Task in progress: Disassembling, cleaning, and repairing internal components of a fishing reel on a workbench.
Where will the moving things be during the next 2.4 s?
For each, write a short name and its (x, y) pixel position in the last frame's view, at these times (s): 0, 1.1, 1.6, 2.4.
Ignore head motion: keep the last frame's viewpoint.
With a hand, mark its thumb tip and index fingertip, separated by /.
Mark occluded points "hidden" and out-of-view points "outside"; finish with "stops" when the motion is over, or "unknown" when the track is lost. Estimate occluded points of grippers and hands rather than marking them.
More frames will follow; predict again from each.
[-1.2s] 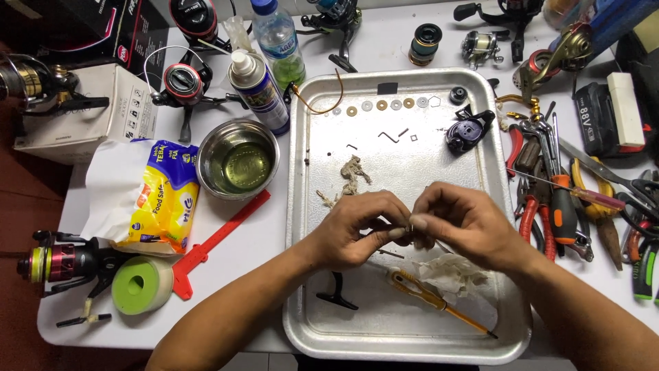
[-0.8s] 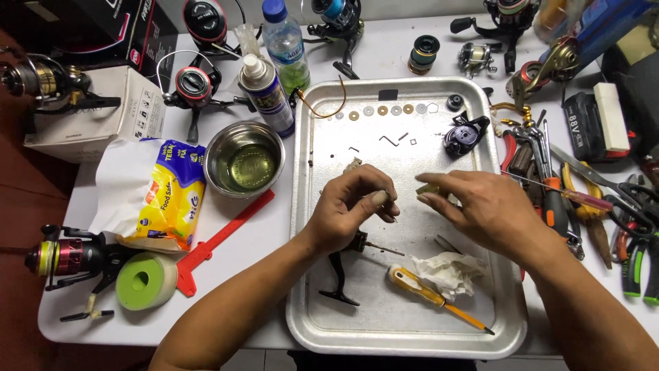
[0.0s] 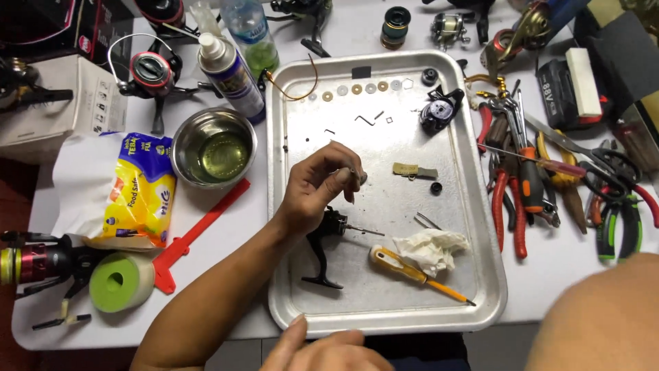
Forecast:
crumpled white tissue: (430, 250) (382, 218) (427, 195) (448, 245)
small metal reel part: (360, 177) (375, 194) (359, 176) (361, 181)
left hand: (351, 174)/(356, 177) (373, 195)/(373, 199) (352, 171)/(356, 177) (354, 180)/(358, 185)
right hand: (318, 332)/(305, 318) (385, 206)/(390, 195) (442, 189)/(437, 163) (438, 197)/(437, 186)

